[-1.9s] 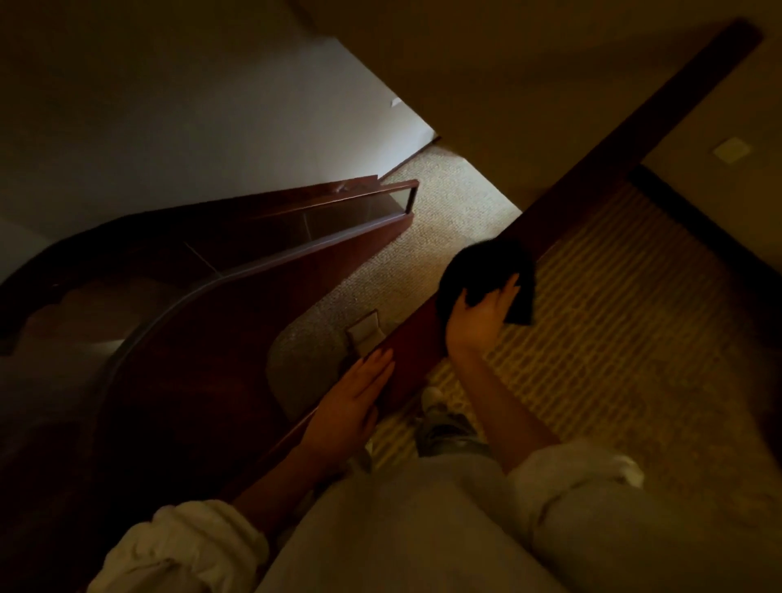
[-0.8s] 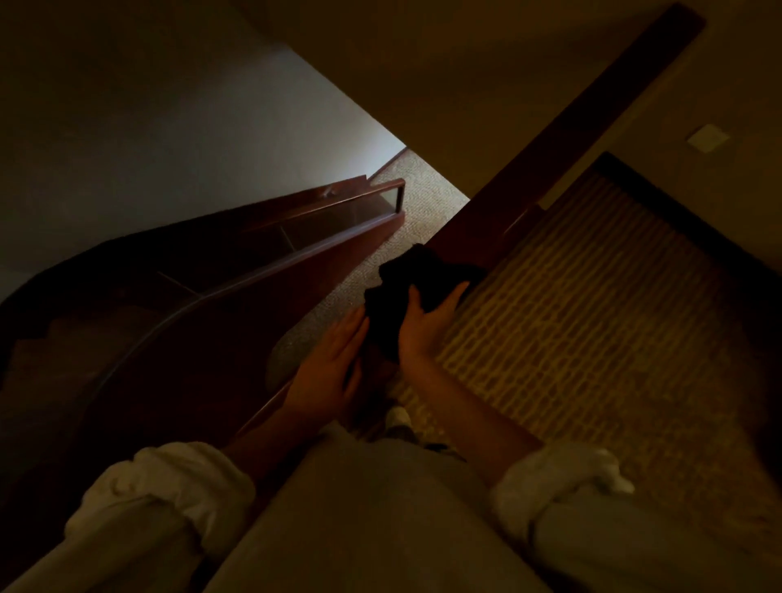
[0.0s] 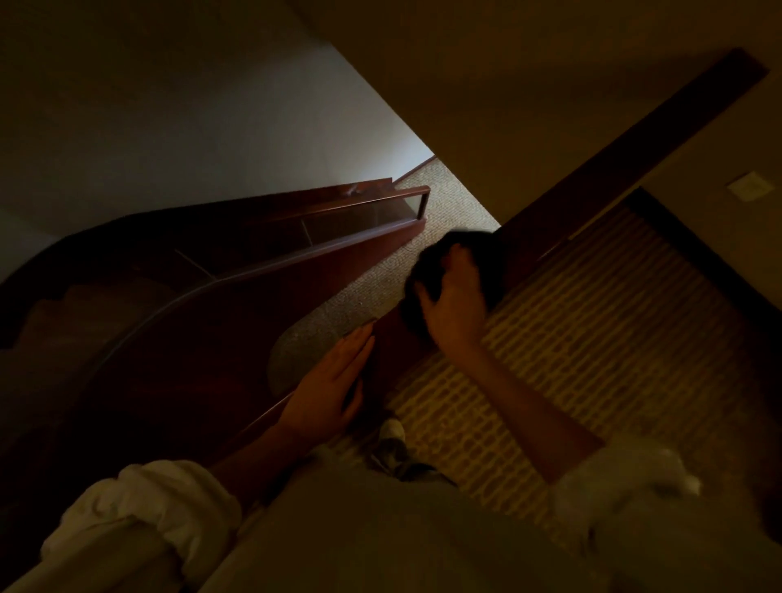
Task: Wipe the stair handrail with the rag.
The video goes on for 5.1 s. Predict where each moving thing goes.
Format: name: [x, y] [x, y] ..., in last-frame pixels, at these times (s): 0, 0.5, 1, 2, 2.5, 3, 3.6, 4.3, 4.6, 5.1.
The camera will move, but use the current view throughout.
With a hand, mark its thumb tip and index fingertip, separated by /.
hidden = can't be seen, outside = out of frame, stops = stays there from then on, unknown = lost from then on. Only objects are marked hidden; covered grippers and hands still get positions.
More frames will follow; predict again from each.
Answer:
dark cleaning rag: [450, 276] [391, 314] [360, 331] [519, 237] [533, 220] [496, 229] [525, 216] [638, 144] [611, 169] [604, 155]
left hand: [364, 378]/[372, 336] [362, 378]/[361, 323] [359, 374]/[359, 319] [478, 293]/[486, 263] [476, 293]/[485, 262] [483, 292]/[496, 256] [480, 294]/[489, 262] [576, 207]/[576, 187] [581, 206]/[579, 182] [575, 202]/[578, 171]
right hand: [417, 283]/[446, 255] [351, 315]/[386, 321] [350, 333]/[368, 342] [525, 237]/[566, 229] [523, 220]/[538, 202] [459, 232]/[485, 240] [514, 196]/[526, 211] [660, 132]/[702, 141] [616, 163]/[654, 166] [596, 160]/[595, 140]

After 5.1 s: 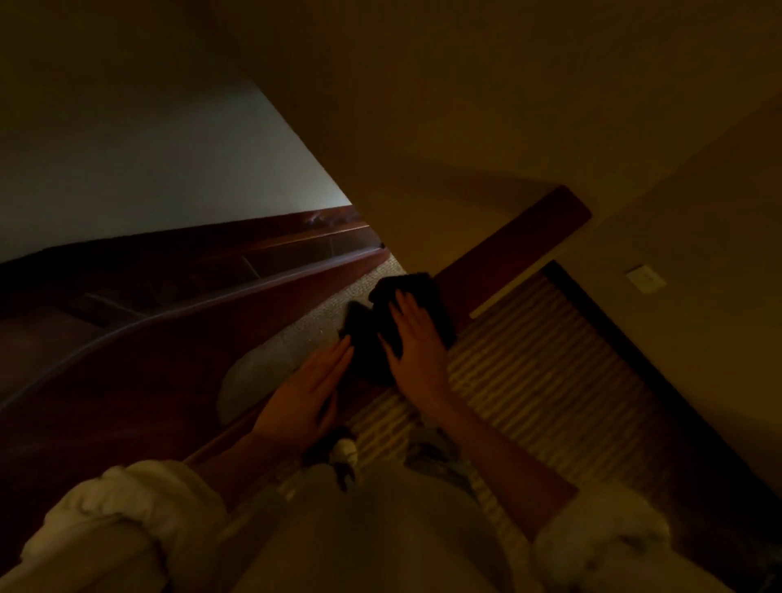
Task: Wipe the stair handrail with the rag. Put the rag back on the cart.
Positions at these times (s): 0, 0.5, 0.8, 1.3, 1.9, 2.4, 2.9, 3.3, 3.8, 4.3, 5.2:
dark cleaning rag: [393, 323] [369, 331] [470, 258] [480, 257] [539, 223] [546, 217] [547, 203] [533, 209] [495, 265] [535, 302] outside
left hand: [341, 390]/[352, 348] [339, 392]/[339, 342] [340, 387]/[346, 352] [342, 391]/[351, 349] [451, 299]/[458, 270] [450, 300]/[460, 270] [448, 301]/[463, 267] [448, 303]/[461, 270] [461, 295]/[468, 262] [544, 277]/[513, 248] outside
right hand: [379, 332]/[388, 301] [331, 329]/[356, 350] [448, 242]/[463, 258] [465, 240]/[476, 233] [522, 220]/[546, 211] [549, 218]/[586, 219] [521, 203]/[539, 192] [514, 198]/[528, 195] [484, 270]/[507, 249] [535, 258]/[519, 257] outside

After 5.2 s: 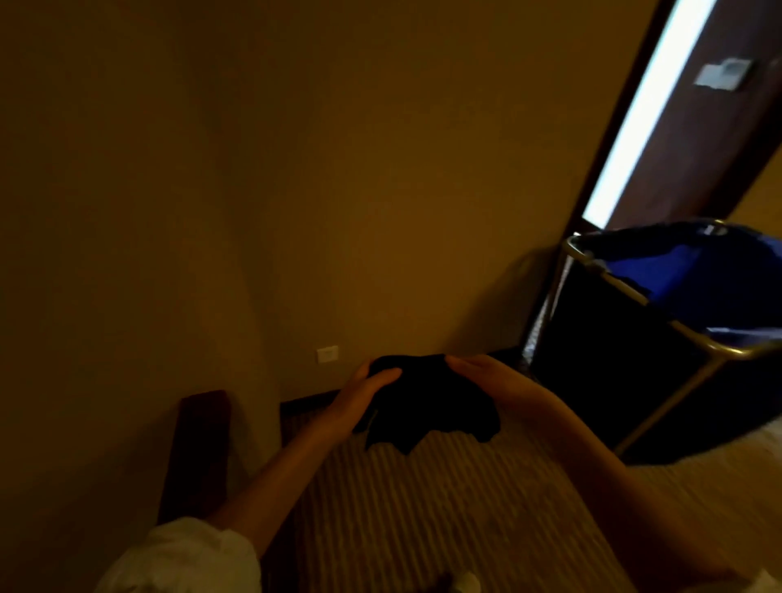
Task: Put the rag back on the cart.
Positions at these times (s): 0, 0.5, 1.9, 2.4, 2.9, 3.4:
dark cleaning rag: [424, 401] [522, 334] [650, 287] [698, 301] [689, 316] [668, 333]
left hand: [400, 369]/[399, 365] [507, 315]/[507, 302] [659, 245]/[665, 252] [679, 261]/[683, 264] [676, 274]/[681, 273] [673, 312]/[661, 321]
right hand: [447, 360]/[436, 379] [570, 322]/[560, 323] [708, 298]/[708, 301] [768, 304]/[762, 312] [759, 313]/[758, 315] [684, 331]/[683, 350]

